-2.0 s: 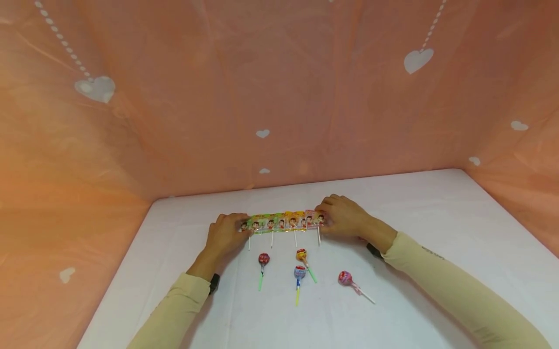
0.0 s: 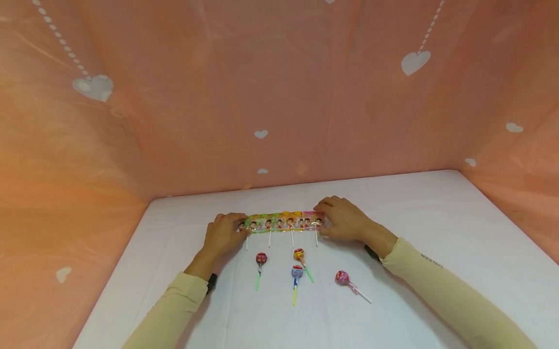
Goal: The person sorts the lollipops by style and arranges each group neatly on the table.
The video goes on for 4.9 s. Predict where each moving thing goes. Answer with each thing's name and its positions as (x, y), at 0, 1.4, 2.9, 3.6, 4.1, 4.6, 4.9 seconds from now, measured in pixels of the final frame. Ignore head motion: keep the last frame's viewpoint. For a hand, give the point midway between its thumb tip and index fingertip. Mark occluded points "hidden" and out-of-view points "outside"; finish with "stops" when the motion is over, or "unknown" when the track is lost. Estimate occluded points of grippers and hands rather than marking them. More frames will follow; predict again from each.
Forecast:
red round lollipop with green stick: (261, 262) (261, 262) (261, 264) (235, 254) stops
left hand: (245, 225) (251, 231) (257, 262) (230, 252) stops
right hand: (314, 220) (296, 247) (294, 256) (293, 256) (294, 256) stops

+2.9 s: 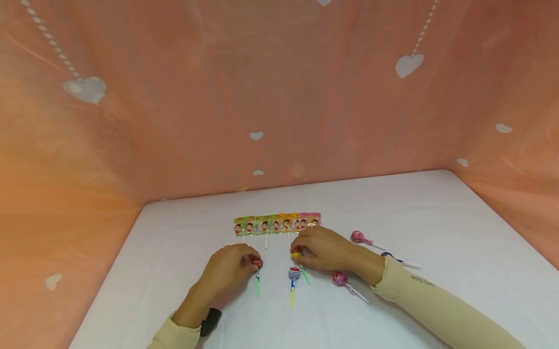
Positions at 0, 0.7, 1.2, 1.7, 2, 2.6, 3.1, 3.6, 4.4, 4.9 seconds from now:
red round lollipop with green stick: (258, 266) (231, 256) (233, 256) stops
yellow round lollipop with green stick: (297, 256) (296, 255) (296, 255) (297, 255) (298, 254) (300, 252) (305, 244) (310, 244) (279, 240) (267, 236)
left hand: (253, 264) (226, 254) (228, 256) stops
right hand: (291, 258) (290, 258) (291, 257) (292, 257) (293, 254) (295, 254) (301, 244) (306, 244) (275, 241) (262, 238)

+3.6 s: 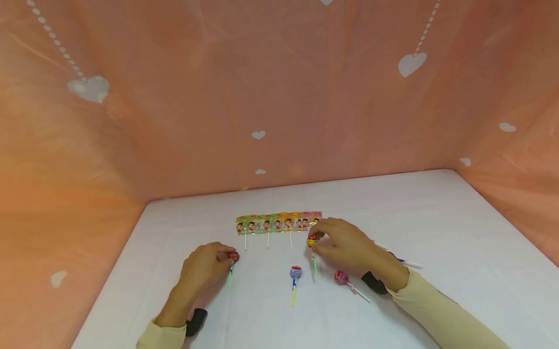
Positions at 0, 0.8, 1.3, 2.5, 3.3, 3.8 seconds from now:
yellow round lollipop with green stick: (312, 243) (281, 239) (269, 235) (258, 245) (252, 252) (252, 255)
right hand: (308, 243) (277, 240) (264, 237) (253, 248) (249, 253) (247, 256)

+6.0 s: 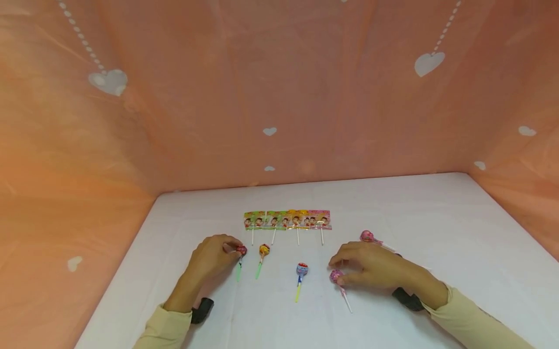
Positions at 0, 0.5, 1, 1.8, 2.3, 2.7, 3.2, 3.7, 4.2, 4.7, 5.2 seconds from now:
pink round lollipop with white stick: (336, 278) (337, 277) (337, 277) (336, 277) (336, 277) (335, 275) (327, 261) (311, 251) (292, 250) (279, 249) (273, 248)
right hand: (330, 276) (330, 280) (330, 279) (330, 279) (330, 280) (329, 278) (322, 263) (306, 252) (288, 250) (273, 251) (266, 252)

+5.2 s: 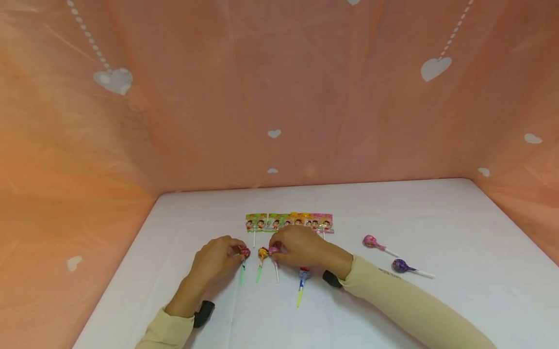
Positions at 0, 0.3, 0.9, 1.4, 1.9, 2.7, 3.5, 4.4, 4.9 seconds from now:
right hand: (268, 255) (267, 255) (269, 254) (273, 252) (297, 253) (298, 274) (300, 273) stops

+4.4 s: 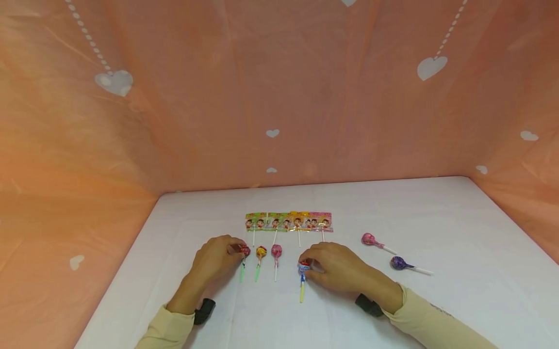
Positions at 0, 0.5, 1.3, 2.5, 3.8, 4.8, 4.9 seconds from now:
blue lollipop with yellow stick: (304, 270) (305, 270) (313, 256) (298, 259) (292, 252) stops
right hand: (300, 269) (301, 268) (308, 256) (295, 258) (287, 249) stops

